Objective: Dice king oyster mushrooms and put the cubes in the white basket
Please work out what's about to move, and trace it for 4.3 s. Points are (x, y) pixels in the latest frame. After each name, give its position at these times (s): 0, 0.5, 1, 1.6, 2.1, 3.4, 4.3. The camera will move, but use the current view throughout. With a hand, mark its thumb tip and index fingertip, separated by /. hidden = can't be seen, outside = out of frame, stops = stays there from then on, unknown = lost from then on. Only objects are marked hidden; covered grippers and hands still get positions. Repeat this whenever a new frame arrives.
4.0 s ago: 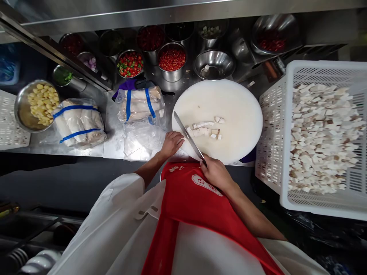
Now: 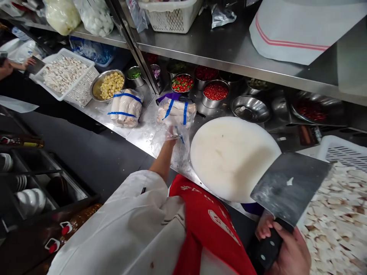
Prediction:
steel cleaver with black handle: (285, 195) (260, 181) (260, 178) (250, 164) (253, 181) (243, 173) (276, 172)
king oyster mushroom: (171, 131) (196, 183) (228, 165) (231, 159) (228, 157) (228, 159) (240, 155)
left hand: (176, 127)/(178, 128) (194, 199)/(195, 183) (225, 161)/(233, 161) (231, 172)/(229, 165) (231, 171)/(229, 165) (229, 170)/(227, 164) (235, 163)/(244, 158)
right hand: (267, 219)/(274, 225) (256, 212)/(258, 204) (263, 212)/(261, 200) (268, 201)/(263, 193) (278, 218)/(268, 204) (280, 218)/(268, 202) (292, 217)/(289, 209)

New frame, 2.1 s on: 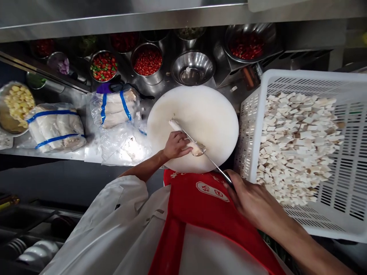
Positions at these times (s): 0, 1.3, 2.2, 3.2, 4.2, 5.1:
steel cleaver with black handle: (206, 156) (199, 148) (227, 135) (202, 146) (195, 135) (196, 140)
king oyster mushroom: (186, 137) (186, 138) (194, 130) (187, 135) (189, 132) (186, 133)
left hand: (192, 149)/(190, 144) (190, 149)/(188, 144) (193, 140)/(199, 131) (189, 150)/(187, 140) (189, 148)/(189, 137) (189, 149)/(186, 139)
right hand: (229, 185)/(222, 173) (234, 180)/(224, 168) (243, 174)/(242, 165) (230, 182)/(222, 170) (216, 165)/(213, 160) (220, 173)/(214, 167)

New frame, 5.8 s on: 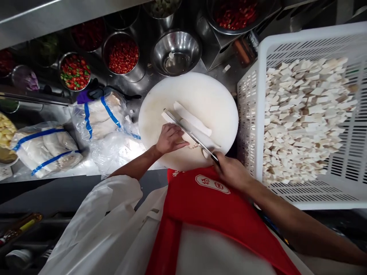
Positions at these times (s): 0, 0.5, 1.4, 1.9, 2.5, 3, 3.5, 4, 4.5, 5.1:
steel cleaver with black handle: (190, 134) (196, 135) (192, 135) (180, 129) (214, 115) (261, 134) (241, 136) (188, 145) (180, 150) (171, 151)
king oyster mushroom: (181, 130) (182, 130) (180, 129) (179, 129) (186, 126) (187, 129) (174, 145) (171, 145) (170, 146) (168, 145)
left hand: (188, 145)/(184, 134) (188, 146)/(183, 137) (188, 145)/(183, 137) (185, 145)/(182, 137) (185, 137)/(189, 129) (183, 134)/(189, 125) (174, 150)/(180, 141) (167, 152)/(174, 143) (167, 151)/(168, 144) (172, 153)/(169, 147)
right hand: (217, 163)/(214, 157) (226, 171)/(220, 161) (221, 168)/(216, 162) (205, 157)/(201, 148) (228, 164)/(223, 149) (252, 182)/(250, 169) (247, 182)/(242, 165) (207, 176)/(202, 163) (199, 180)/(195, 169) (188, 185)/(186, 177)

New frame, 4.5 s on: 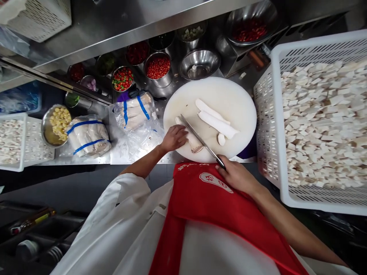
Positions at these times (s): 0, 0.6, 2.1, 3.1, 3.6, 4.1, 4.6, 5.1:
steel cleaver with black handle: (200, 138) (192, 136) (189, 130) (187, 137) (207, 123) (206, 123) (206, 124) (196, 120)
left hand: (187, 140)/(188, 134) (191, 142)/(189, 137) (189, 142)/(189, 137) (188, 148)/(190, 145) (192, 141)/(194, 140) (206, 127)/(208, 127) (197, 131)/(196, 128) (196, 131)/(196, 129)
right hand: (218, 166)/(214, 158) (208, 165)/(206, 160) (204, 158)/(196, 150) (198, 162)/(196, 153) (216, 167)/(215, 166) unknown

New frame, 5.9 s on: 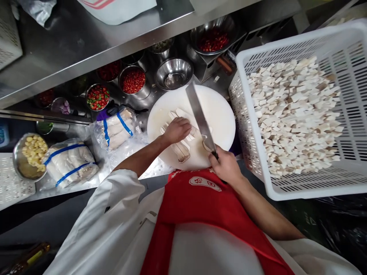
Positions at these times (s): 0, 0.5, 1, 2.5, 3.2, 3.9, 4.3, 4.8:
steel cleaver with black handle: (201, 121) (227, 120) (205, 112) (235, 105) (233, 139) (219, 135) (214, 134) (218, 135)
king oyster mushroom: (181, 137) (184, 132) (184, 130) (185, 130) (178, 132) stops
left hand: (190, 131)/(191, 129) (194, 119)/(196, 115) (200, 122)/(198, 120) (196, 119)/(204, 116) (209, 131)/(208, 132) (206, 132)/(206, 130) (204, 133)/(205, 132) (205, 133)/(203, 134)
right hand: (210, 153)/(207, 146) (228, 148)/(226, 150) (221, 135)/(220, 136) (236, 143)/(233, 145) (237, 167)/(232, 165) (229, 162)/(225, 160) (227, 162)/(222, 162) (229, 164)/(225, 162)

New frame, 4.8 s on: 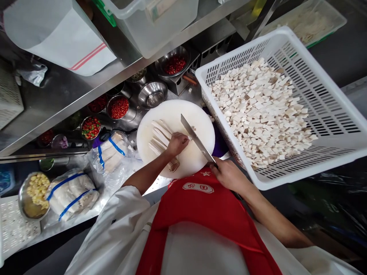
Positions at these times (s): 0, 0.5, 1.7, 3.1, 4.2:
steel cleaver with black handle: (197, 140) (196, 135) (180, 142) (170, 143) (163, 145)
king oyster mushroom: (164, 143) (164, 143) (164, 147) (162, 149) (159, 151)
left hand: (189, 140)/(188, 141) (185, 129)/(185, 129) (162, 149)/(150, 141) (172, 154)/(158, 142) (167, 157)/(154, 147)
right hand: (211, 164)/(208, 163) (213, 167)/(205, 149) (198, 160)/(192, 151) (187, 159)/(186, 158) (181, 160)/(181, 159)

